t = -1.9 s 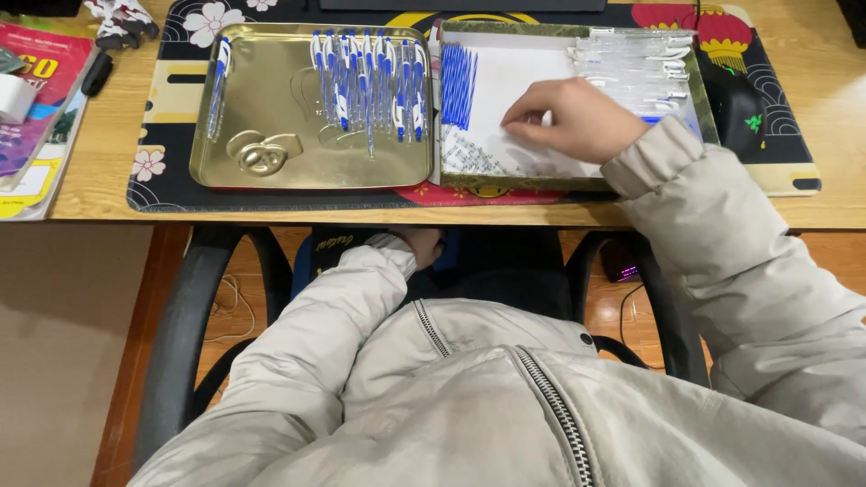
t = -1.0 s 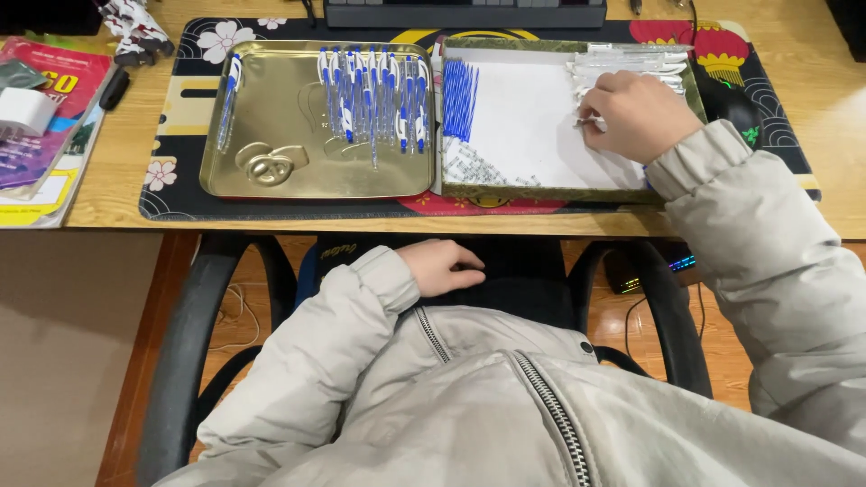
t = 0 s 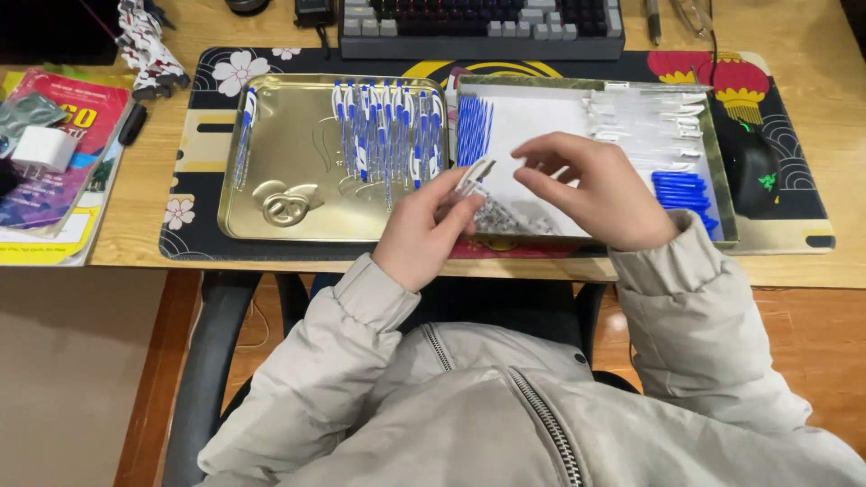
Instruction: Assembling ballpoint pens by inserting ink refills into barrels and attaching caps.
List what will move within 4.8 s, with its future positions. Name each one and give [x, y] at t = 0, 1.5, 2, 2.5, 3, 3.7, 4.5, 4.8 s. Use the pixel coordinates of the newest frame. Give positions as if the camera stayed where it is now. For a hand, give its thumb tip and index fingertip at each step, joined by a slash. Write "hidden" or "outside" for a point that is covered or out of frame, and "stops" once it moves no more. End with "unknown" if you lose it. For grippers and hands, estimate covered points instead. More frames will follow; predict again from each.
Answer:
clear pen barrel with white clip: [468, 181] [465, 213] [475, 235] [471, 252] [464, 249] [466, 254] [459, 244] [418, 214]
thin blue ink refill: hidden hidden hidden hidden hidden hidden [478, 138] [486, 215]
left hand: [480, 198]/[485, 169] [492, 213]/[500, 191] [495, 236]/[500, 216] [497, 253]/[499, 238] [491, 250]/[493, 244] [492, 253]/[499, 242] [482, 244]/[495, 225] [439, 214]/[455, 195]
right hand: [523, 182]/[516, 156] [505, 206]/[498, 196] [513, 222]/[505, 214] [534, 231]/[532, 217] [617, 228]/[618, 229] [478, 180]/[488, 182] [478, 168]/[488, 180] [525, 193]/[511, 192]

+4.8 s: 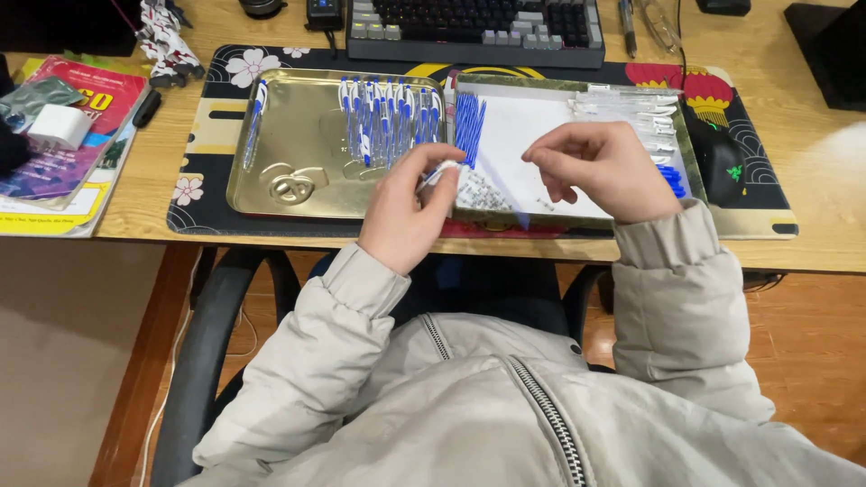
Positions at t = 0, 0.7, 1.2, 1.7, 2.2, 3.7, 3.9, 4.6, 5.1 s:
clear pen barrel with white clip: [433, 177] [479, 225] [475, 220] [458, 211] [465, 215] [474, 220] [469, 216] stops
thin blue ink refill: [498, 183] [424, 360] [424, 360] [426, 359] [430, 358] [576, 166] [542, 190] hidden hidden
left hand: [454, 177]/[470, 159] [510, 221]/[519, 215] [503, 217]/[513, 212] [490, 205]/[499, 201] [494, 213]/[505, 208] [515, 214]/[520, 204] [505, 205]/[510, 194] [498, 208]/[507, 202] [500, 211]/[508, 206]
right hand: [537, 161]/[524, 161] [409, 281]/[419, 270] [438, 329]/[423, 321] [436, 394]/[394, 376] [454, 366]/[451, 352] [554, 181]/[552, 174] [519, 212]/[514, 190] [632, 212]/[636, 219] [642, 207]/[653, 209]

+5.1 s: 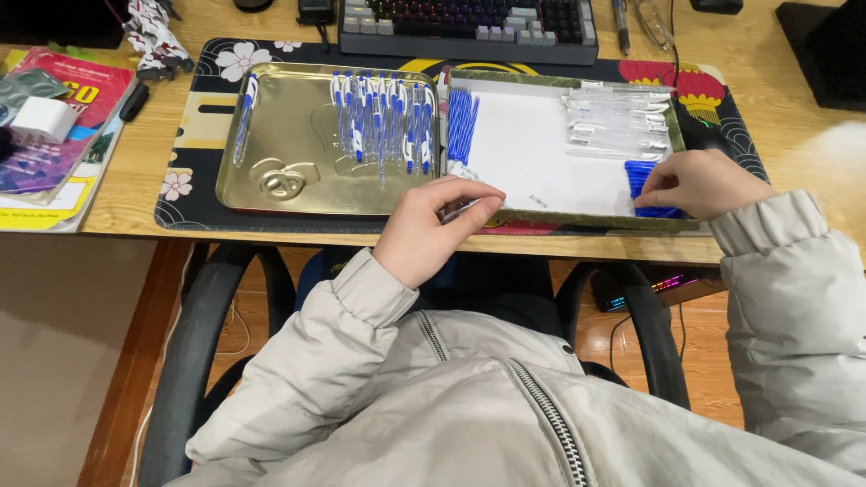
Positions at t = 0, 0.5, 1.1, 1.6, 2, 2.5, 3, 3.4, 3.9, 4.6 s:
clear pen barrel with white clip: [460, 208] [469, 217] [469, 216] [469, 223] [468, 223] [470, 221] [467, 211] [477, 204] [491, 196] [346, 94]
blue pen plunger cap: [658, 211] [538, 201] [526, 204] [521, 210] [522, 211] [509, 213] [503, 203] [499, 195] [508, 185] [340, 76]
left hand: [494, 204]/[502, 200] [507, 215]/[516, 203] [501, 211]/[508, 196] [501, 223]/[507, 208] [498, 215]/[506, 206] [508, 218]/[510, 206] [505, 207]/[499, 201] [498, 210]/[493, 200] [485, 200]/[489, 180] [368, 123]/[368, 103]
right hand: [635, 203]/[646, 205] [567, 198]/[559, 188] [542, 201]/[535, 192] [542, 204]/[536, 196] [531, 214]/[523, 198] [515, 219]/[510, 205] [512, 223]/[493, 193] [606, 164]/[585, 130] [645, 185]/[650, 98] [600, 160]/[612, 121]

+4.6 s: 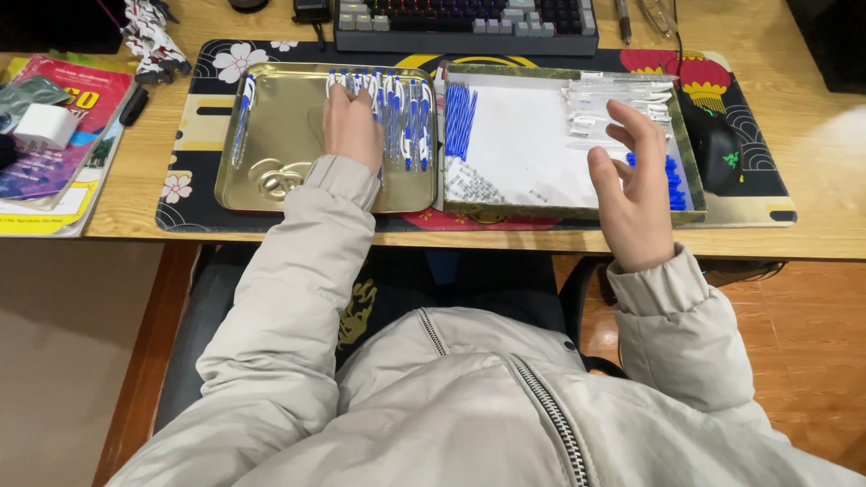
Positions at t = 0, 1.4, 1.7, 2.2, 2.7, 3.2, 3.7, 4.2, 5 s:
clear pen barrel with white clip: [334, 89] [324, 104] stops
clear pen barrel with white clip: [595, 137] [606, 137] [604, 138] [525, 135] [465, 160] [429, 161] [443, 182] stops
left hand: [364, 119]/[364, 98] [354, 102]/[336, 94] [387, 122]/[375, 102] [491, 167]/[492, 139] [427, 136]/[433, 129] [450, 156]/[456, 159] [466, 180]/[466, 182] stops
right hand: [598, 150]/[610, 109] [606, 145]/[609, 127] [606, 143]/[612, 133] [549, 120]/[560, 109] [493, 180]/[490, 158] [485, 189]/[486, 180] [474, 156]/[470, 143] [464, 158]/[462, 143] [479, 192]/[488, 188]

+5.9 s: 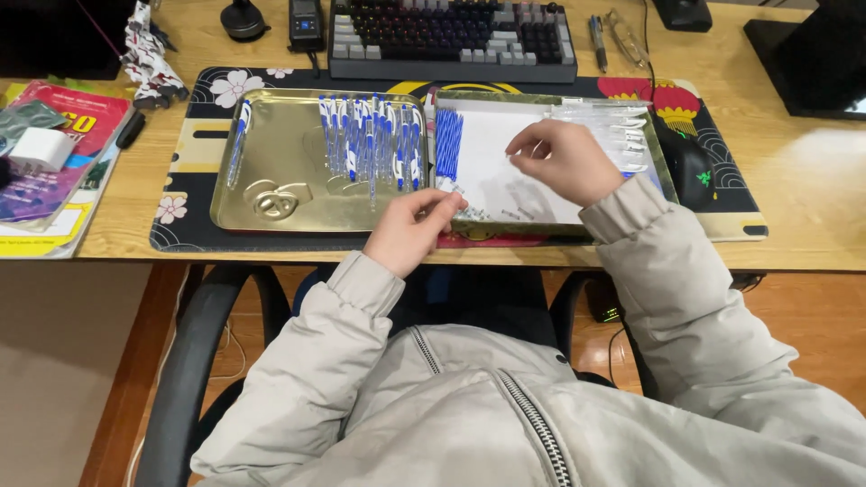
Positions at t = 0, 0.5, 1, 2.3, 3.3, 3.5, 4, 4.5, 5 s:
clear pen barrel with white clip: [440, 206] [453, 208] [440, 205] [438, 197] [446, 205] [447, 208] [422, 193] [423, 199] [427, 198]
thin blue ink refill: hidden hidden hidden hidden [464, 146] [468, 118] [482, 101] [491, 126] [497, 144]
small metal spring: [517, 153] [473, 198] hidden hidden hidden hidden hidden hidden hidden
left hand: [455, 197]/[460, 206] [472, 213]/[473, 199] [463, 201]/[461, 186] [459, 190]/[459, 179] [467, 201]/[465, 197] [470, 205]/[463, 198] [441, 177]/[446, 177] [447, 180]/[451, 182] [452, 181]/[453, 178]
right hand: [516, 163]/[511, 149] [483, 199]/[474, 190] [462, 192]/[453, 179] [479, 165]/[462, 142] [478, 133]/[479, 129] [488, 111]/[486, 111] [463, 141]/[469, 126] [468, 154]/[469, 146] [474, 164]/[463, 157]

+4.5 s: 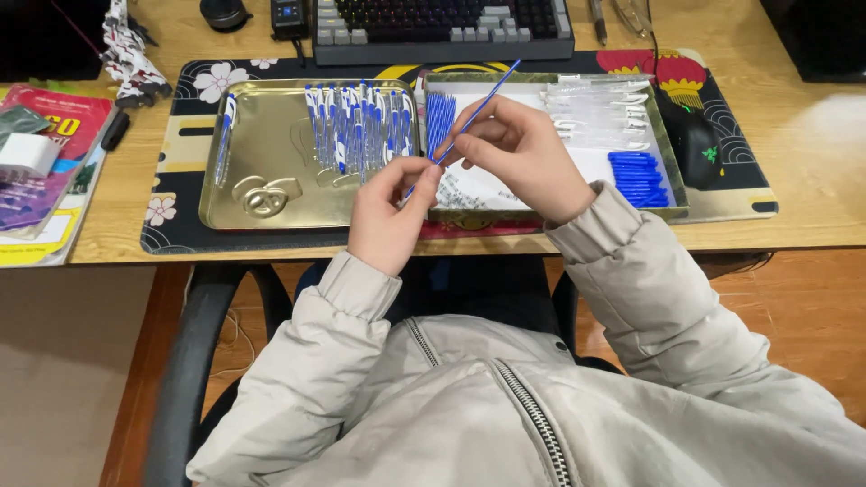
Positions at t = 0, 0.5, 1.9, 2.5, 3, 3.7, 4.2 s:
clear pen barrel with white clip: [411, 191] [416, 189] [426, 203] [427, 204] [437, 209] [441, 209] [450, 211]
thin blue ink refill: [478, 111] [486, 129] hidden hidden hidden hidden hidden
blue pen plunger cap: hidden hidden hidden [620, 157] [503, 166] [487, 187] [477, 196]
left hand: [436, 170]/[441, 171] [442, 171]/[442, 167] [458, 189]/[454, 189] [460, 192]/[456, 191] [471, 198]/[475, 191] stops
right hand: [455, 142]/[456, 133] [463, 152]/[451, 144] [605, 172]/[614, 165] [619, 174]/[623, 170] [532, 161]/[526, 150] [510, 183]/[495, 175] [485, 196]/[473, 188]

